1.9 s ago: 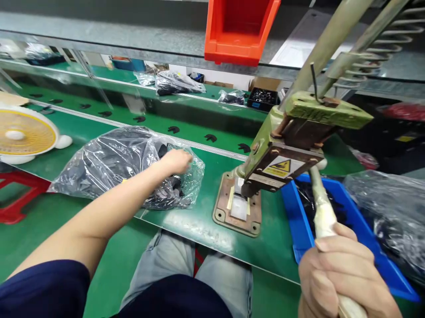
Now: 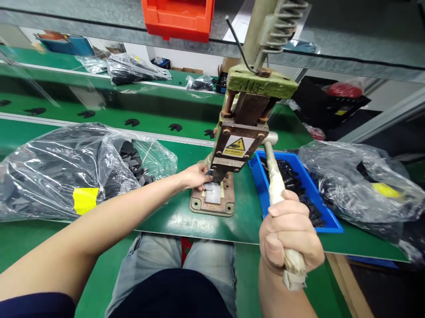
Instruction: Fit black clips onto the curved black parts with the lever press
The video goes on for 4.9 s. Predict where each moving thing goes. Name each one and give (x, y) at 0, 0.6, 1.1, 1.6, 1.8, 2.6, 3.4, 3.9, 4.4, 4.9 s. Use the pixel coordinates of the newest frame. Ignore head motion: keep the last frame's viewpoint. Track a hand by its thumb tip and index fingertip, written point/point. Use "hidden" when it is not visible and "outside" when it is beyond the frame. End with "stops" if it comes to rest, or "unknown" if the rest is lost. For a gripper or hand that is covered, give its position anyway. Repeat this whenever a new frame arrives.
tape-wrapped press lever: (278, 190) (277, 186) (276, 187) (277, 187) (276, 187) (276, 187) (275, 186) (276, 187) (319, 175) (380, 146)
small black clip: (212, 181) hidden hidden hidden hidden hidden hidden hidden hidden (211, 199)
curved black part: (209, 175) (210, 180) (210, 180) (210, 180) (210, 180) (210, 180) (210, 180) (210, 180) (210, 179) (198, 198)
curved black part: hidden hidden (130, 151) (176, 167) (188, 173) (184, 173) (198, 175) (203, 178) (202, 177) (188, 195)
left hand: (215, 179)/(210, 173) (143, 155)/(146, 149) (136, 152)/(131, 151) (188, 166)/(189, 161) (191, 177)/(196, 168) (188, 172)/(190, 176) (204, 177)/(198, 180) (208, 179)/(201, 181) (212, 179)/(203, 181) (196, 194)/(186, 198)
right hand: (264, 231)/(272, 240) (262, 227)/(271, 236) (264, 227)/(271, 238) (264, 227)/(271, 240) (264, 228)/(271, 241) (265, 229)/(271, 240) (265, 229)/(273, 241) (269, 229)/(274, 240) (328, 210)/(374, 181) (215, 204)/(219, 194)

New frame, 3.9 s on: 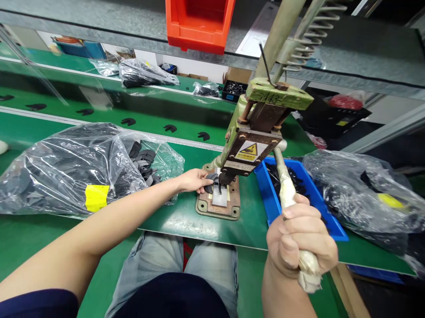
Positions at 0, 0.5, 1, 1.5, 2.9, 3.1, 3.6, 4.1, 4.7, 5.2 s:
tape-wrapped press lever: (288, 193) (333, 182) (393, 156) stops
small black clip: hidden hidden (221, 202) (225, 212) (222, 215) (226, 223) hidden hidden hidden hidden
curved black part: (220, 185) (219, 183) (211, 200) (215, 214) (216, 226) (228, 240) hidden hidden hidden hidden
curved black part: (211, 181) (210, 180) (200, 197) (204, 207) (221, 206) (217, 223) hidden hidden hidden hidden
small black clip: hidden hidden hidden hidden hidden hidden hidden hidden (289, 204) (260, 223)
left hand: (216, 183)/(209, 184) (219, 182)/(210, 184) (208, 196)/(196, 199) (215, 208)/(203, 212) (223, 209)/(209, 210) (227, 220)/(220, 220) (215, 239)/(208, 242) (215, 240)/(210, 243) (215, 240)/(210, 241) (218, 236)/(221, 228)
right hand: (283, 232)/(288, 243) (349, 212)/(390, 188) (224, 207)/(228, 197) (213, 211)/(212, 210) (223, 224)/(220, 219) (231, 228)/(228, 225) (290, 155)/(287, 156) (282, 185)/(286, 180) (286, 203)/(290, 203) (265, 227)/(265, 222)

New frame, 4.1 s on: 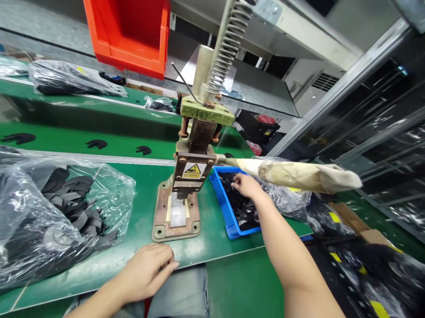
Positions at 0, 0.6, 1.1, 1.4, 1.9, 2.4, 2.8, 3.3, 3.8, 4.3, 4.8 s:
tape-wrapped press lever: (279, 172) (279, 172) (279, 172) (279, 172) (279, 172) (279, 172) (276, 181) (227, 204) stops
small black clip: hidden (237, 204) (211, 231) (179, 256) (180, 256) (168, 209) (176, 201) (172, 201) (176, 201) stops
curved black part: hidden hidden hidden hidden hidden hidden hidden hidden (82, 177) (102, 173) (158, 200)
left hand: (174, 263)/(169, 269) (174, 265)/(169, 267) (174, 260)/(177, 250) (175, 267)/(180, 252) (177, 259)/(176, 259) (169, 210)/(167, 210) (174, 202)/(176, 203) (164, 199)/(166, 197) (87, 184)/(84, 174) (102, 176)/(102, 174) (167, 200)/(162, 189)
right hand: (231, 188)/(234, 183) (236, 203)/(238, 203) (218, 233)/(218, 229) (192, 256)/(190, 252) (187, 259)/(183, 256) (245, 201)/(248, 191) (312, 184)/(271, 179) (222, 246)/(227, 254) (223, 245)/(227, 253) (223, 246)/(227, 253) (224, 249)/(226, 255)

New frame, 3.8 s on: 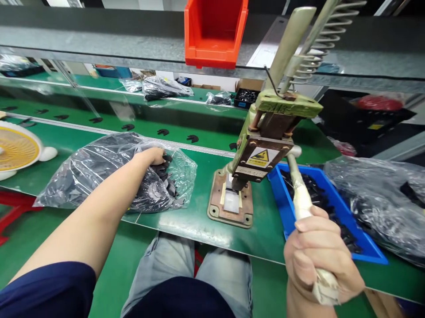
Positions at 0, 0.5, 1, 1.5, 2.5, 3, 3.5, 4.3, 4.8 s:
curved black part: (167, 158) (179, 156) (221, 182) (229, 185) (232, 191) stops
curved black part: hidden hidden hidden hidden (166, 166) (170, 166) (177, 165) (219, 185) (222, 186)
left hand: (167, 164)/(166, 157) (177, 159)/(177, 158) (225, 187)/(220, 177) (234, 189)/(222, 188) (167, 166)/(169, 158) (167, 171)/(174, 163) (176, 167)/(178, 165) (223, 189)/(219, 183) (226, 186)/(220, 186)

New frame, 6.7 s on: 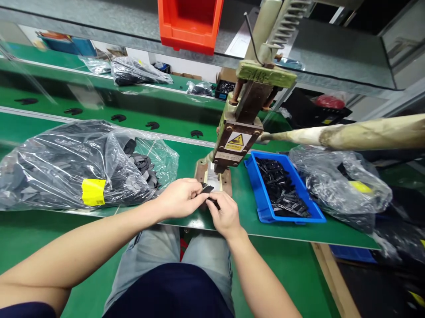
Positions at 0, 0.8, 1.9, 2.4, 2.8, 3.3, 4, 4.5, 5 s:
tape-wrapped press lever: (335, 136) (335, 136) (335, 136) (335, 136) (335, 136) (335, 136) (351, 139) (271, 176) (271, 178)
small black clip: (211, 199) (221, 210) hidden hidden hidden hidden hidden hidden hidden
curved black part: (215, 203) (216, 221) hidden hidden hidden hidden hidden hidden hidden
curved black part: (206, 190) (210, 206) hidden hidden hidden hidden hidden hidden hidden
small black clip: hidden hidden hidden (283, 191) (245, 207) (218, 212) (211, 174) (211, 175) (215, 175)
left hand: (207, 196)/(194, 201) (217, 207)/(213, 210) (200, 222)/(192, 227) (199, 222)/(190, 226) (214, 216)/(219, 203) (213, 217)/(218, 212) (204, 175)/(207, 176) (209, 177)/(213, 180) (141, 152)/(140, 147)
right hand: (209, 202)/(206, 198) (224, 214)/(222, 210) (277, 182)/(280, 178) (280, 190)/(283, 193) (242, 208)/(247, 210) (222, 216)/(224, 213) (367, 155)/(377, 104) (266, 211)/(269, 220) (263, 209)/(265, 220)

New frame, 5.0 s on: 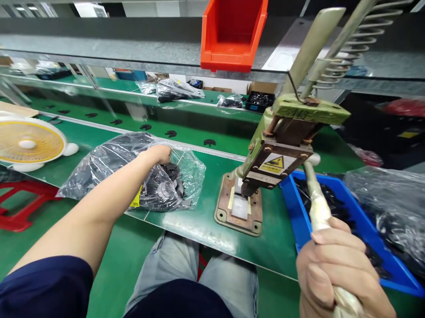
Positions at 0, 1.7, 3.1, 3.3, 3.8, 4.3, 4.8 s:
curved black part: hidden (221, 192) (240, 195) stops
curved black part: hidden hidden hidden hidden (180, 166) (220, 183) (229, 189)
left hand: (171, 163)/(171, 159) (225, 192)/(219, 188) (223, 181)/(222, 181) (183, 167)/(182, 162) (179, 168)/(177, 167) (221, 185)/(216, 184) (232, 196)/(227, 190)

